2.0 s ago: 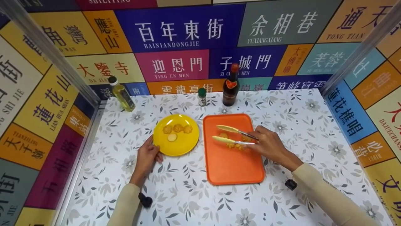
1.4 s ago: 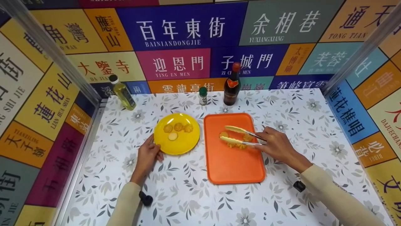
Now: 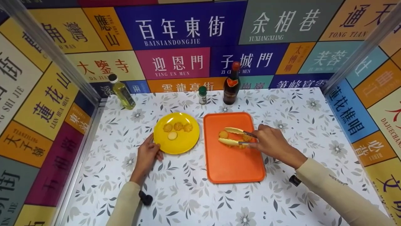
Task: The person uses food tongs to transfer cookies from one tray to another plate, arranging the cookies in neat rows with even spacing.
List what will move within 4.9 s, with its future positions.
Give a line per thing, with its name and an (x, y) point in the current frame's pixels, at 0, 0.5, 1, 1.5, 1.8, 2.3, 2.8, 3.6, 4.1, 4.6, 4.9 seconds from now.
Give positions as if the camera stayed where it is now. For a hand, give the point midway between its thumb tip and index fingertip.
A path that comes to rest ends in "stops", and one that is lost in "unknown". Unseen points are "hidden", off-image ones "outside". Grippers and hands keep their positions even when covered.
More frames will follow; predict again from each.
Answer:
yellow-tipped metal tongs: (242, 138) (240, 139) (239, 138) (240, 132) (240, 132) (239, 131) (237, 131) (233, 131) (229, 131) (223, 131) (219, 132)
round golden cookie: (224, 134) (222, 136) (220, 134) (222, 128) (221, 127) (220, 126) (218, 126) (214, 126) (209, 126) (202, 128) (198, 129)
right hand: (254, 140) (252, 140) (251, 138) (254, 134) (254, 133) (253, 132) (251, 132) (246, 133) (242, 132) (235, 132) (231, 133)

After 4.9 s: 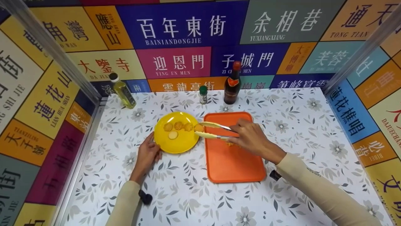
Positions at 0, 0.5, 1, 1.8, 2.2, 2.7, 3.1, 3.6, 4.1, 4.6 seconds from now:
yellow-tipped metal tongs: (219, 132) (211, 134) (206, 135) (201, 136) (199, 136) (197, 136) (196, 135) (203, 132) (210, 130) (215, 127)
round golden cookie: (199, 128) (192, 132) (188, 134) (184, 135) (182, 135) stops
right hand: (232, 133) (224, 134) (218, 134) (212, 135) (209, 135) (206, 134) (205, 133) (213, 131) (221, 130) (227, 128)

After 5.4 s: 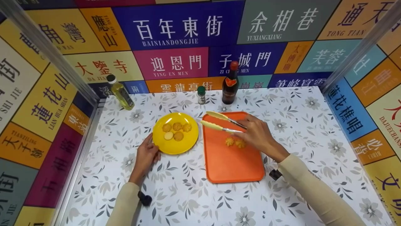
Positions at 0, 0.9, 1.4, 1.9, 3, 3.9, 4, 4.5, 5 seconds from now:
yellow-tipped metal tongs: (226, 124) (239, 125) (246, 129) (248, 140) (259, 144) (250, 147) stops
right hand: (237, 127) (251, 128) (258, 132) (260, 143) (271, 146) (264, 149) (264, 149) stops

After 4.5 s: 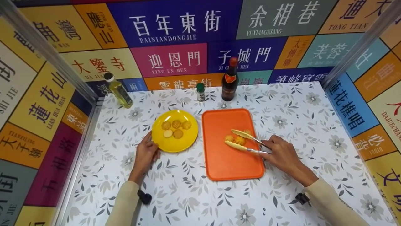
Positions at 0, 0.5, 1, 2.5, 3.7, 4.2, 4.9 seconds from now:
yellow-tipped metal tongs: (249, 144) (247, 143) (246, 143) (236, 130) (222, 129) (216, 130) (208, 132)
golden flower-shaped cookie: (229, 138) (229, 137) (228, 137) (216, 125) (203, 125) (197, 127) (190, 130)
right hand: (262, 145) (261, 145) (260, 144) (249, 132) (235, 130) (227, 131) (219, 131)

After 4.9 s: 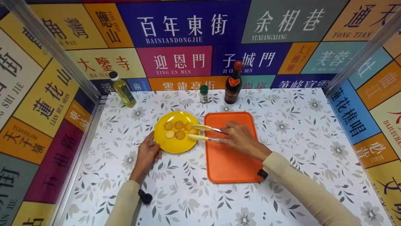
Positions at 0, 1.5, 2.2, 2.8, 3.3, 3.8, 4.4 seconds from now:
yellow-tipped metal tongs: (211, 134) (211, 132) (226, 130) (236, 130) (240, 131) (245, 134) (254, 138)
right hand: (222, 134) (223, 132) (238, 132) (248, 133) (252, 133) (257, 136) (266, 141)

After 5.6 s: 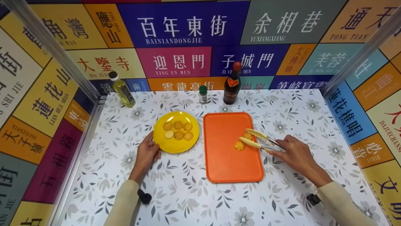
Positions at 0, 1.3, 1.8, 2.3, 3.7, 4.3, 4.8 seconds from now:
yellow-tipped metal tongs: (264, 142) (258, 140) (252, 140) (245, 140) (227, 135) (218, 136) (209, 135)
golden ridged cookie: (247, 136) (242, 134) (236, 135) (229, 134) (211, 132) (201, 133) (193, 134)
right hand: (275, 145) (270, 144) (264, 144) (258, 142) (240, 138) (230, 137) (222, 136)

